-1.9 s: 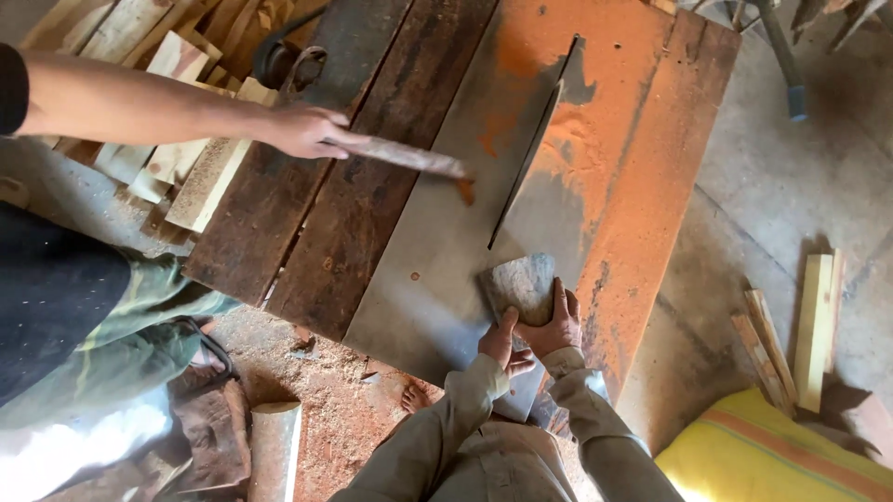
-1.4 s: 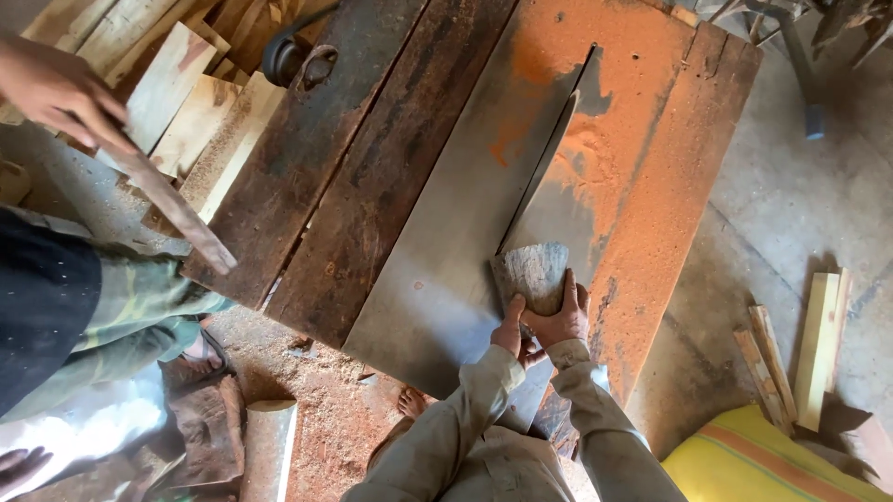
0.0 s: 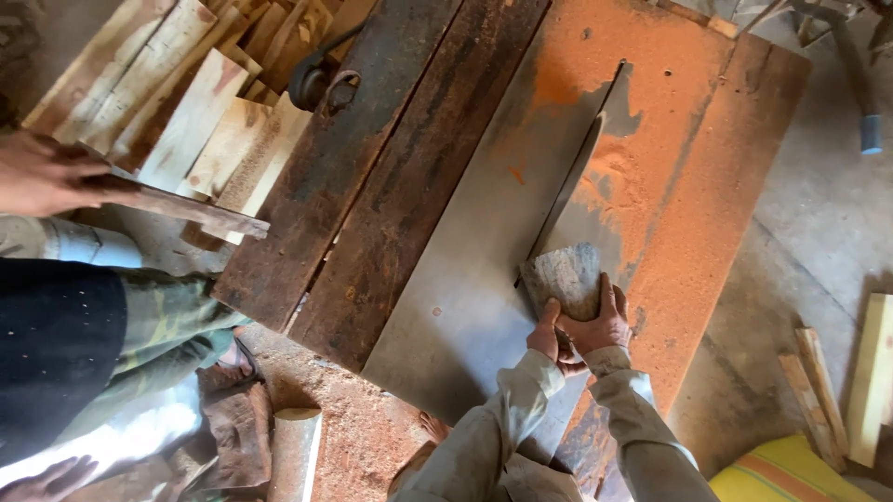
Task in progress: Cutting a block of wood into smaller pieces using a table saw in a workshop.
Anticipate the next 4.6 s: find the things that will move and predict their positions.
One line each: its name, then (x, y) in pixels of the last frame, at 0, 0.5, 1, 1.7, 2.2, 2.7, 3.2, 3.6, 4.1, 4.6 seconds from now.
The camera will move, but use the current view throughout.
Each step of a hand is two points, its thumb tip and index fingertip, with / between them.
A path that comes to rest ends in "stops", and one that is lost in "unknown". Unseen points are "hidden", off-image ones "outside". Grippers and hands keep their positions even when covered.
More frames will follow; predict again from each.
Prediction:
short log block with grey bark: (562, 280) (562, 277) (565, 271) (570, 266) (572, 263) (578, 256) (589, 230) (586, 271) (543, 361) (547, 333)
left hand: (559, 294)/(561, 333) (556, 296)/(561, 333) (559, 293)/(566, 325) (562, 289)/(571, 317) (565, 287)/(571, 311) (569, 281)/(574, 306) (580, 253)/(588, 289) (583, 293)/(580, 327) (534, 387)/(509, 371) (535, 356)/(515, 376)
right hand: (549, 314)/(604, 272) (548, 310)/(599, 270) (551, 304)/(603, 266) (558, 297)/(608, 261) (560, 293)/(612, 257) (564, 287)/(614, 250) (571, 262)/(625, 231) (569, 310)/(623, 275) (536, 400)/(604, 349) (583, 322)/(593, 321)

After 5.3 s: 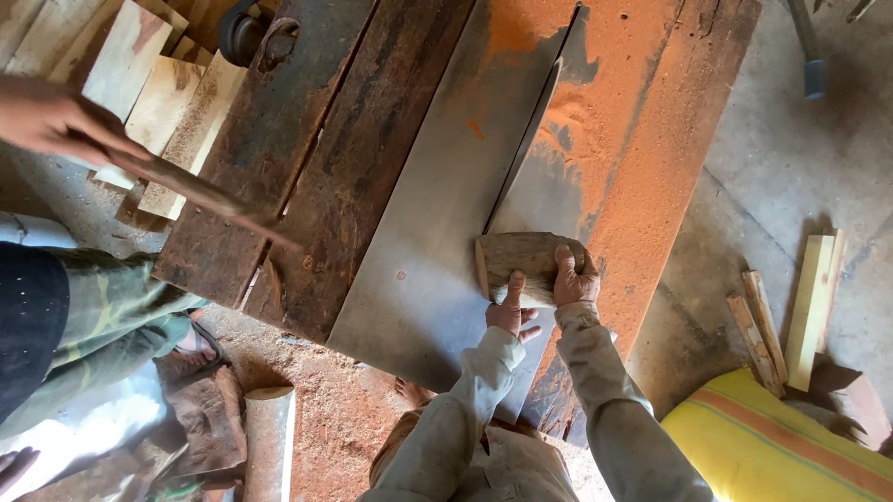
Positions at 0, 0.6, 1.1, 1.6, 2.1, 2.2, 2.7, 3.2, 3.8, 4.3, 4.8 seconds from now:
short log block with grey bark: (527, 266) (530, 259) (532, 254) (536, 245) (542, 228) (540, 224) (548, 209) (521, 319) (534, 417) outside outside
left hand: (522, 271)/(497, 306) (527, 260)/(500, 297) (527, 256)/(505, 291) (534, 246)/(513, 280) (540, 228)/(514, 266) (541, 224)/(516, 263) (547, 203)/(515, 246) (505, 330)/(483, 336) (512, 493)/(486, 407) outside outside
right hand: (560, 245)/(568, 243) (563, 237)/(570, 236) (565, 231)/(574, 231) (573, 222)/(581, 224) (576, 206)/(586, 209) (579, 203)/(588, 206) (580, 179)/(580, 176) (585, 309)/(559, 301) (566, 382)/(535, 357) outside/(633, 495) outside

